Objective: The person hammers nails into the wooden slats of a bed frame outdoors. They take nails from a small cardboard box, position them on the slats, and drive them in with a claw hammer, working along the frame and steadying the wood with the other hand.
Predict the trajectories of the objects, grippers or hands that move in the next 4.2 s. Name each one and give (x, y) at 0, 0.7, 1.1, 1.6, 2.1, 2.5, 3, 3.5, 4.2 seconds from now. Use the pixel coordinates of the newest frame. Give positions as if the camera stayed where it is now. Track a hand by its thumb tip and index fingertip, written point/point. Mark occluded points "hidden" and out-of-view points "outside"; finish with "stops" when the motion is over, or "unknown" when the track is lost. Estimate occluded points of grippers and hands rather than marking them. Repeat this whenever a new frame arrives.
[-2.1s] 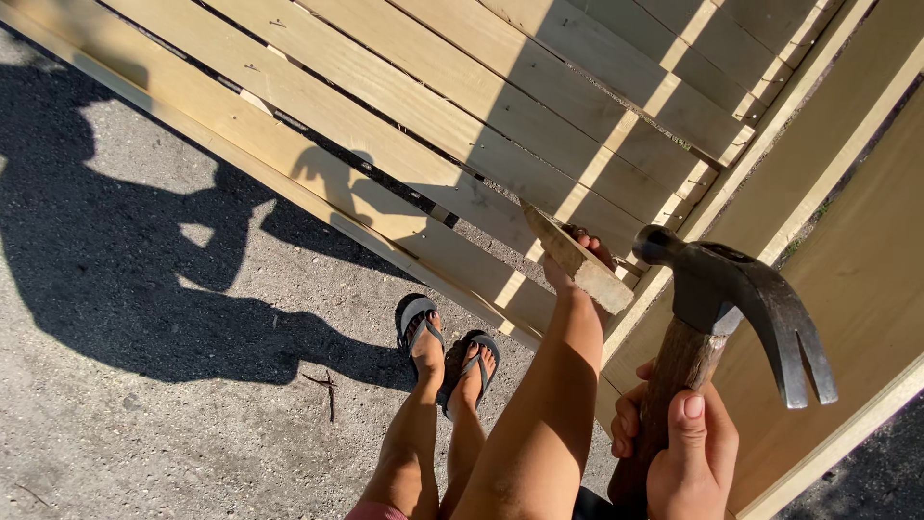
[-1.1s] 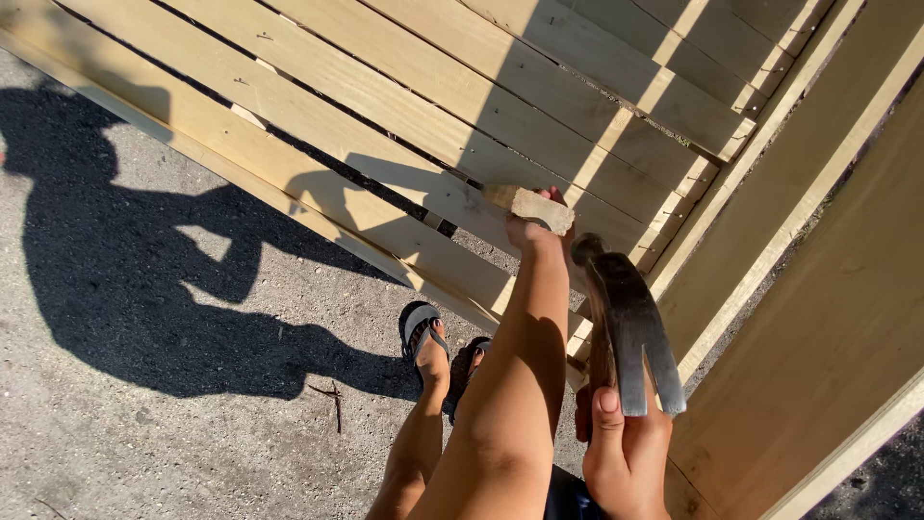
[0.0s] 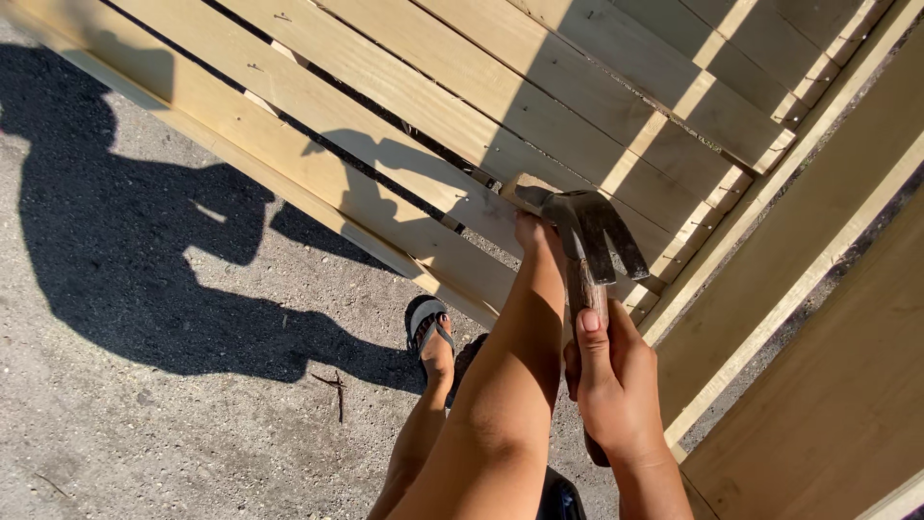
claw hammer with wooden handle: (586, 274) (638, 365) (624, 343) (574, 296) (559, 290) (568, 308) (525, 344) (579, 312) (570, 327)
wooden wedge block: (525, 194) (556, 197) (546, 215) (536, 212) (524, 214) (533, 229) (531, 222) (534, 215) (539, 214)
left hand: (520, 215)/(540, 198) (571, 228)/(523, 164) (555, 225)/(525, 199) (555, 221)/(527, 202) (551, 220)/(525, 204) (547, 237)/(520, 212) (542, 232)/(520, 206) (551, 224)/(523, 201) (547, 233)/(528, 186)
right hand: (587, 312)/(572, 335) (608, 379)/(595, 388) (595, 396)/(578, 379) (555, 330)/(545, 339) (544, 327)/(532, 342) (553, 338)/(536, 350) (508, 373)/(497, 375) (554, 351)/(540, 338) (542, 361)/(529, 362)

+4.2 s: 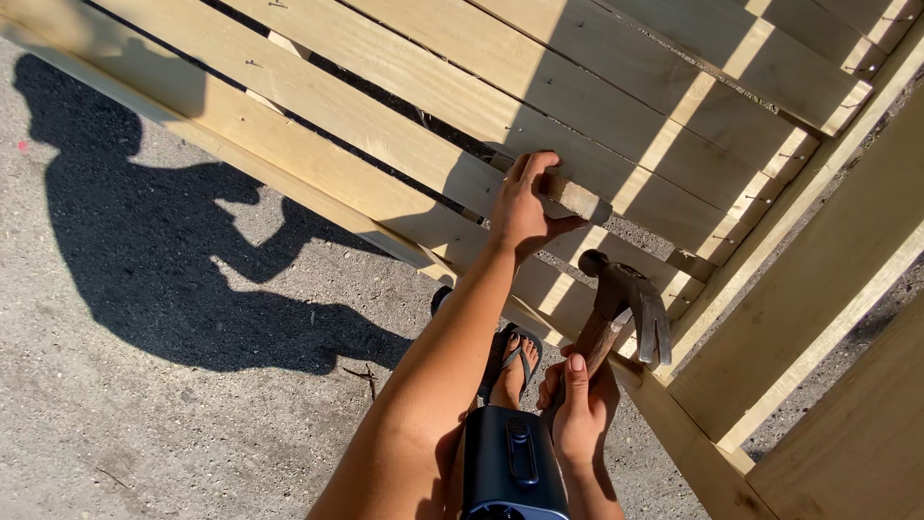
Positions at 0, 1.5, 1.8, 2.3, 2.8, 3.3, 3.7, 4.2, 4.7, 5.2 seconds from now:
claw hammer with wooden handle: (609, 318) (557, 250) (561, 224) (527, 229) (597, 309) (582, 322) (638, 352) (659, 381) (690, 332) (675, 327)
wooden wedge block: (572, 196) (556, 188) (556, 188) (556, 188) (556, 188) (556, 188) (579, 206) (656, 336) (539, 233) (538, 209)
left hand: (579, 214)/(556, 163) (371, 203)/(344, 212) (383, 207)/(346, 215) (378, 202)/(346, 215) (381, 212)/(352, 221) (366, 211)/(318, 220) (590, 212)/(573, 189) (701, 345)/(660, 308) (573, 233)/(538, 204) (580, 213)/(541, 183)
right hand: (579, 356)/(564, 356) (536, 284)/(532, 255) (542, 265)/(538, 249) (517, 260)/(532, 273) (549, 343)/(558, 351) (551, 364)/(557, 356) (577, 385)/(587, 377) (610, 378)/(618, 370) (635, 386)/(641, 379) (645, 392)/(614, 350)

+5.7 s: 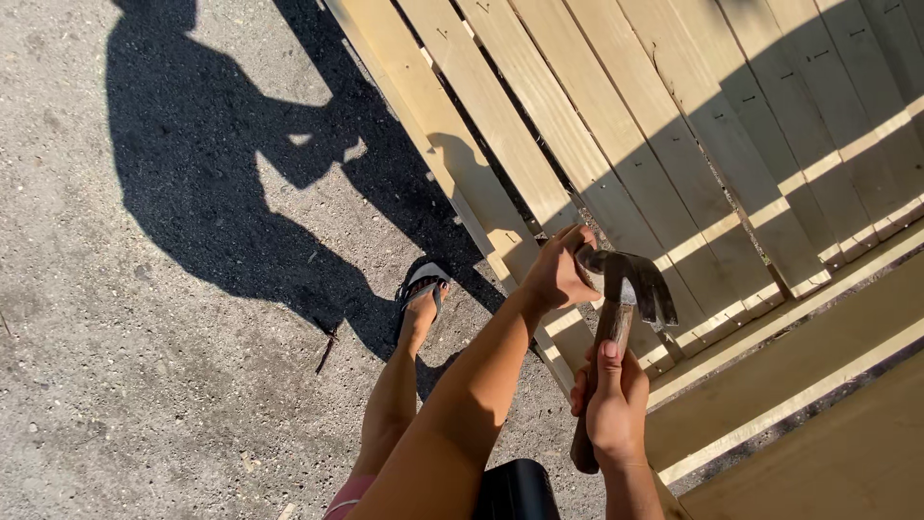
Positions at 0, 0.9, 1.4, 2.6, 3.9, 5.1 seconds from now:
claw hammer with wooden handle: (615, 318) (627, 356) (596, 370) (555, 327) (568, 279) (566, 239)
wooden wedge block: (586, 259) (578, 284) (577, 290) (554, 260) stops
left hand: (606, 289)/(589, 258) (583, 301)/(572, 272) (579, 304)/(572, 276) (427, 309)/(418, 289) (458, 195)/(440, 205) (403, 270)/(408, 270)
right hand: (617, 344)/(589, 362) (610, 384)/(585, 381) (581, 400)/(556, 404) (551, 348)/(518, 352) (557, 298)/(549, 312) (577, 260)/(596, 244)

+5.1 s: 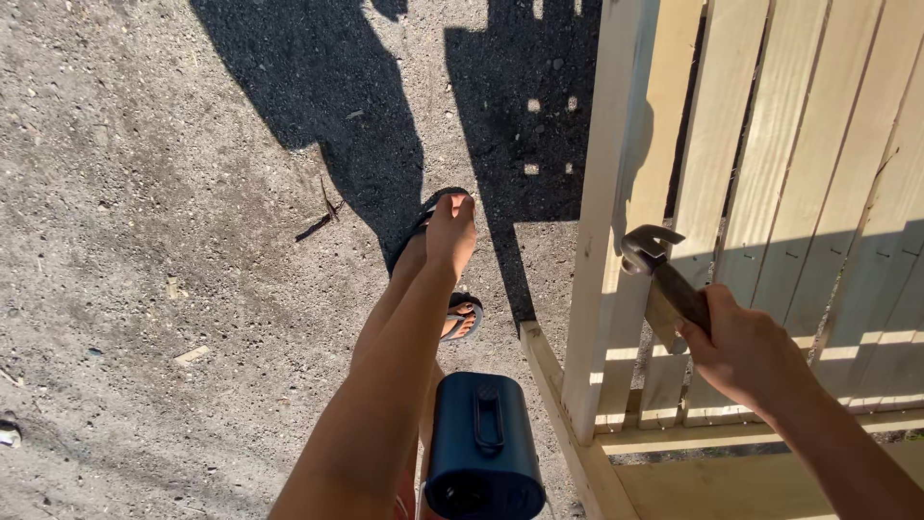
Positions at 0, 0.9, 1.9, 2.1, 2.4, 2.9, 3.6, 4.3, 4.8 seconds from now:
claw hammer with wooden handle: (679, 292) (654, 332) (632, 347) (641, 309) (719, 269) (718, 217) (740, 236) (701, 281) (684, 346)
left hand: (467, 203)/(466, 201) (495, 227)/(492, 227) (504, 232)/(501, 228) (501, 229)/(497, 227) (518, 223)/(513, 220) (491, 227)/(488, 226) (487, 222)/(487, 221) (486, 238)/(485, 239) (478, 239)/(475, 235)
right hand: (682, 322)/(705, 314) (640, 343)/(639, 363) (619, 350)/(620, 362) (624, 332)/(626, 346) (705, 283)/(704, 297) (710, 243)/(721, 256) (726, 259)/(741, 276) (682, 306)/(693, 320) (643, 356)/(646, 368)

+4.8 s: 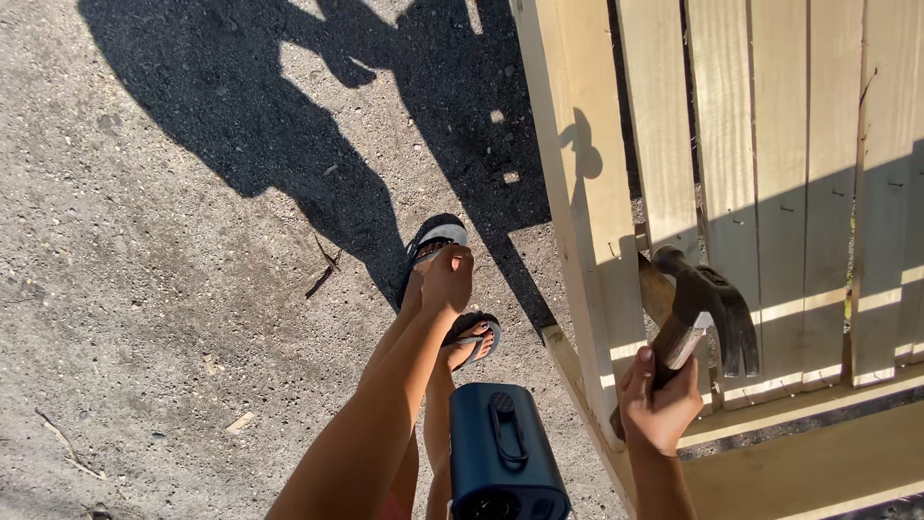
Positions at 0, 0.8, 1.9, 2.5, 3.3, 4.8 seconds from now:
claw hammer with wooden handle: (684, 325) (661, 324) (635, 323) (701, 388) (621, 406) (648, 393)
wooden wedge block: (654, 293) (654, 293) (654, 293) (654, 293) (623, 349) (569, 359)
left hand: (466, 255)/(464, 251) (580, 232)/(589, 186) (562, 188)/(567, 126) (578, 276)/(631, 249) (553, 311)/(583, 314) (531, 324)/(522, 342)
right hand: (643, 344)/(652, 356) (616, 338)/(622, 350) (613, 334)/(629, 320) (674, 385)/(650, 390) (606, 401)/(591, 403) (565, 347)/(545, 342)

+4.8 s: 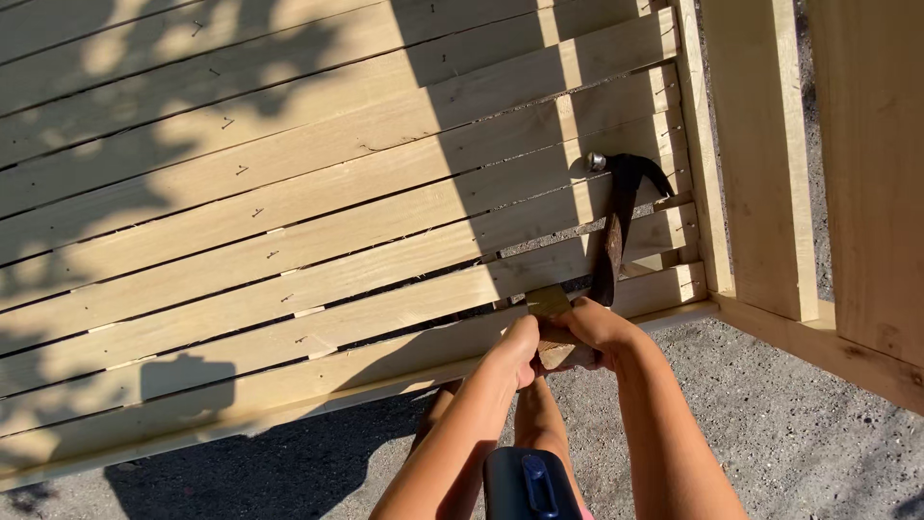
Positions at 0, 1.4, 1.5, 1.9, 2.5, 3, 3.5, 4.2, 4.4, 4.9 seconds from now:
claw hammer with wooden handle: (616, 224) (607, 211) (609, 211) (661, 247) (783, 223) (780, 285) (785, 279) (786, 349) (778, 376) (750, 374)
wooden wedge block: (556, 329) (543, 275) (545, 273) (567, 266) (672, 228) (664, 224) (682, 219) (665, 262) (656, 269) (640, 289)
left hand: (544, 315)/(564, 320) (533, 254)/(538, 267) (534, 252)/(537, 266) (568, 236)/(565, 250) (638, 213)/(653, 217) (628, 213)/(636, 222) (646, 212)/(656, 224) (628, 256)/(644, 270) (615, 258)/(627, 278) (596, 277)/(608, 291)
right hand: (552, 317)/(551, 325) (594, 256)/(606, 264) (592, 254)/(615, 255) (641, 292)/(660, 283) (772, 286)/(797, 279) (753, 325)/(773, 349) (758, 318)/(772, 327) (752, 384)/(738, 379) (747, 403)/(736, 413) (717, 405)/(704, 415)

